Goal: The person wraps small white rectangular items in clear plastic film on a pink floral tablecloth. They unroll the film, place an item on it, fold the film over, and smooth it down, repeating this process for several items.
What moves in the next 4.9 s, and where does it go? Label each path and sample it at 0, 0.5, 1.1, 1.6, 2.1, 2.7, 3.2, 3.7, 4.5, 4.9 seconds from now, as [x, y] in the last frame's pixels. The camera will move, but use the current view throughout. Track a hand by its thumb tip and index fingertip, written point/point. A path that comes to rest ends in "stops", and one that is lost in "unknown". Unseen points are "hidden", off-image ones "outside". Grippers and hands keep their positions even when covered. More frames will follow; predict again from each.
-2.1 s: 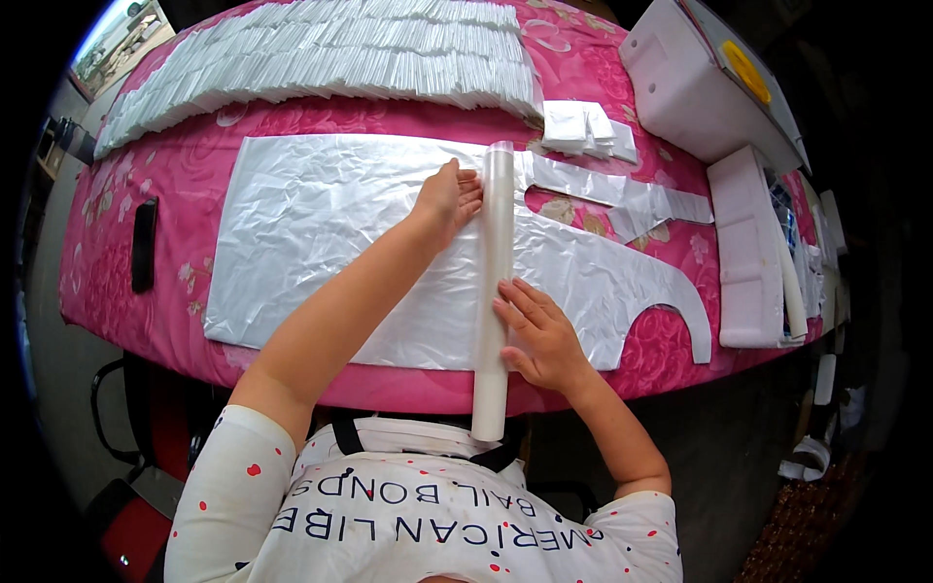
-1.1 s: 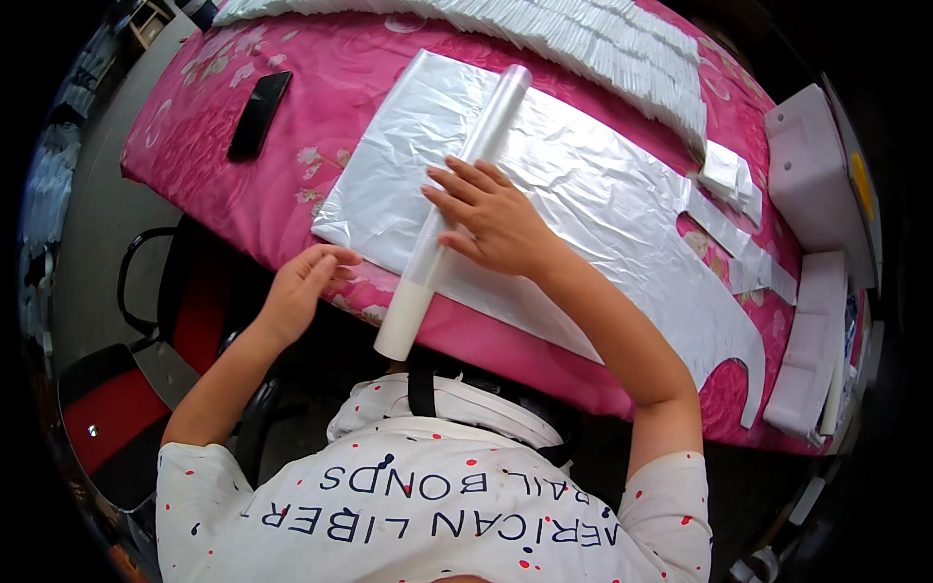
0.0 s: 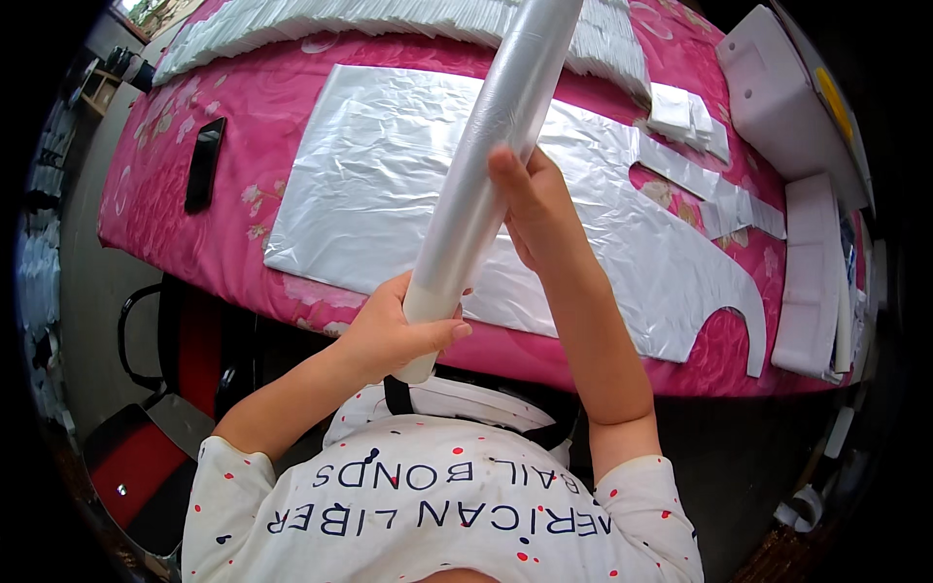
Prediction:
off-white plastic rolling tube: [478, 168] [489, 180] [535, 203] [506, 184] [531, 218] [494, 237] [443, 294] [439, 297] [502, 348] [520, 270]
thin white plastic apron: [490, 143] [501, 154] [551, 177] [520, 158] [549, 189] [519, 203] [472, 265] [471, 262] [573, 227] [532, 216]
left hand: [466, 332]/[464, 292] [474, 328]/[471, 299] [470, 361]/[517, 335] [488, 322]/[495, 300] [448, 357]/[524, 370] [466, 295]/[470, 284] [398, 357]/[402, 359] [392, 362]/[406, 356] [377, 381]/[397, 343] [487, 322]/[513, 280]
right hand: [498, 151]/[472, 148] [517, 246]/[500, 189] [558, 267]/[526, 186] [508, 256]/[526, 255] [506, 326]/[476, 243] [458, 341]/[476, 278] [575, 180]/[565, 178] [544, 180]/[540, 189] [667, 152]/[664, 153] [593, 126]/[591, 127]

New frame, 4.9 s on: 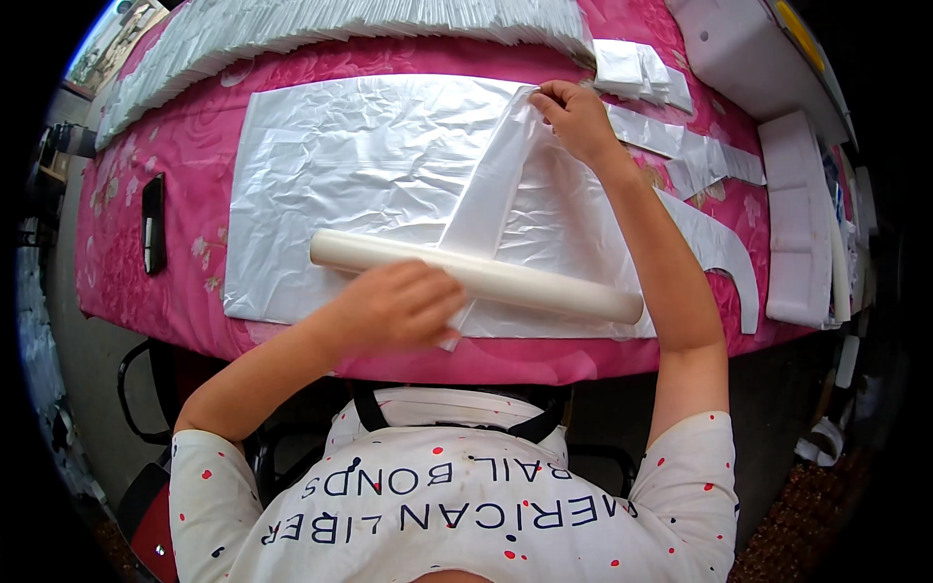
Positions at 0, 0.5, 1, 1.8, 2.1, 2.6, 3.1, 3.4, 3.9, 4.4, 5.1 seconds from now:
off-white plastic rolling tube: [475, 274] [475, 274] [593, 202] [495, 156] [510, 114] [508, 125] stops
thin white plastic apron: [484, 207] [482, 210] [475, 223] [474, 226] [475, 227] [471, 247] [472, 252] [477, 243] [478, 197] [480, 200] [483, 216]
left hand: [449, 334]/[467, 287] [468, 394]/[486, 315] [474, 394]/[490, 317] [479, 388]/[500, 330] [468, 390]/[497, 343] [453, 370]/[462, 357] [441, 305]/[466, 267] [451, 276]/[459, 229] [488, 290]/[483, 220] [487, 280]/[477, 212] [458, 267]/[479, 235]
right hand: [535, 99]/[533, 99] [535, 97]/[561, 70] [602, 230]/[612, 189] [510, 169]/[492, 137] [521, 131]/[506, 95] [507, 296]/[478, 277] [497, 290]/[479, 270] [502, 263]/[495, 250] [494, 227]/[505, 245] [500, 240]/[505, 195] [514, 235]/[491, 216]

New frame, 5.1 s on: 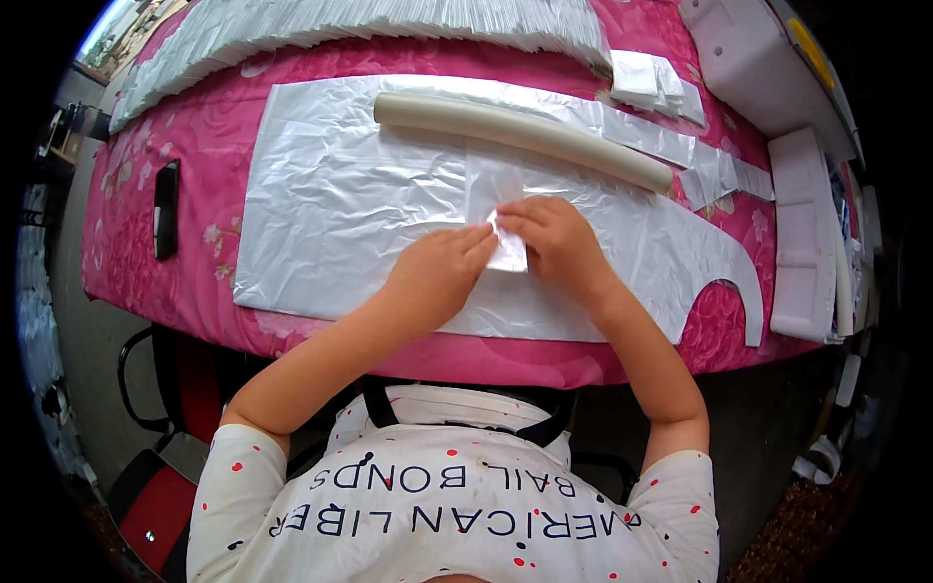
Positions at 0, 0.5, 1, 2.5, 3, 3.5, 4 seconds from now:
thin white plastic apron: [497, 219] [484, 270] [479, 226] [476, 234] [368, 384] [417, 337] [474, 328]
left hand: [470, 267]/[493, 237] [447, 308]/[484, 275] [462, 242]/[420, 190] [464, 293]/[426, 207] [364, 377]/[373, 369] [416, 342]/[419, 304] [451, 331]/[468, 308]
right hand: [527, 239]/[505, 218] [517, 291]/[501, 274] [503, 231]/[509, 249] [492, 235]/[491, 204] [327, 371]/[331, 305] [446, 335]/[415, 306] [532, 319]/[522, 308]

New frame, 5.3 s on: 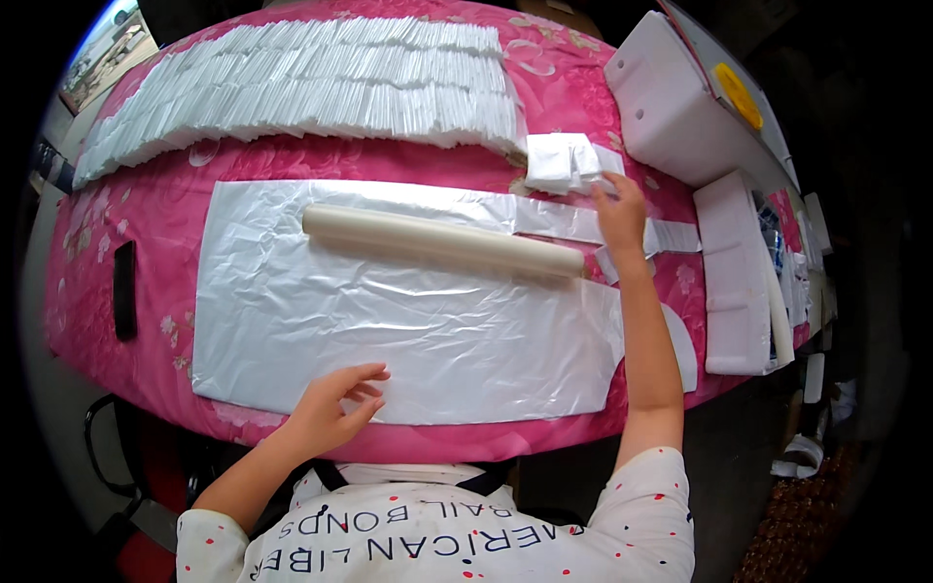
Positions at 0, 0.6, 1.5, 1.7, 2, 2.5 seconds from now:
off-white plastic rolling tube: [443, 240] [437, 323] [490, 341] stops
thin white plastic apron: [434, 299] [434, 299] [452, 309] [447, 317] [386, 297] [379, 303]
left hand: [376, 404]/[382, 366] [454, 395]/[447, 319] [505, 407]/[508, 337] [456, 371]/[460, 358] [259, 315]/[264, 305] [454, 349]/[466, 306]
right hand: [593, 187]/[603, 172] [491, 392]/[488, 352] [580, 356]/[583, 356] [443, 444]/[442, 417] [494, 443]/[517, 420] [470, 460]/[493, 447]

